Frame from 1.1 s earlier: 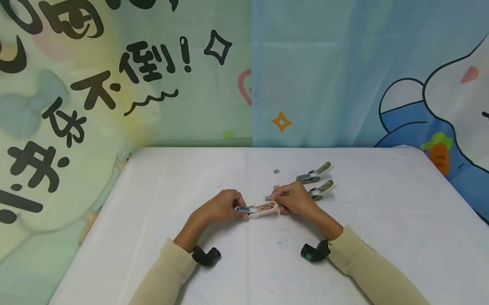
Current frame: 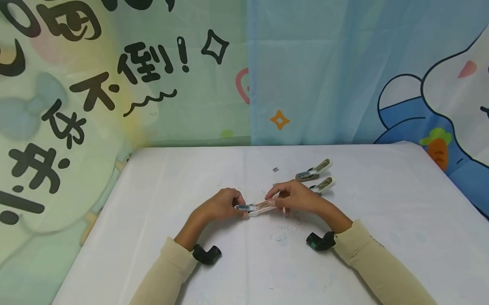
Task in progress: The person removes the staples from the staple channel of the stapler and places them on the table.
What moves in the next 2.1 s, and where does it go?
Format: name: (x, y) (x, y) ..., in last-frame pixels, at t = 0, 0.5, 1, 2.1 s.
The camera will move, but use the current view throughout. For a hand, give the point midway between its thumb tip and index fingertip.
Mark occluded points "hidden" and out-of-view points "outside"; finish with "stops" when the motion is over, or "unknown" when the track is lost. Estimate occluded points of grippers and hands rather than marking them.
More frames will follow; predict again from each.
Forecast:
pink and white stapler: (257, 208) (258, 208) (272, 209) (321, 209)
left hand: (255, 210) (257, 210) (270, 212) (313, 210)
right hand: (277, 199) (281, 202) (294, 201) (338, 201)

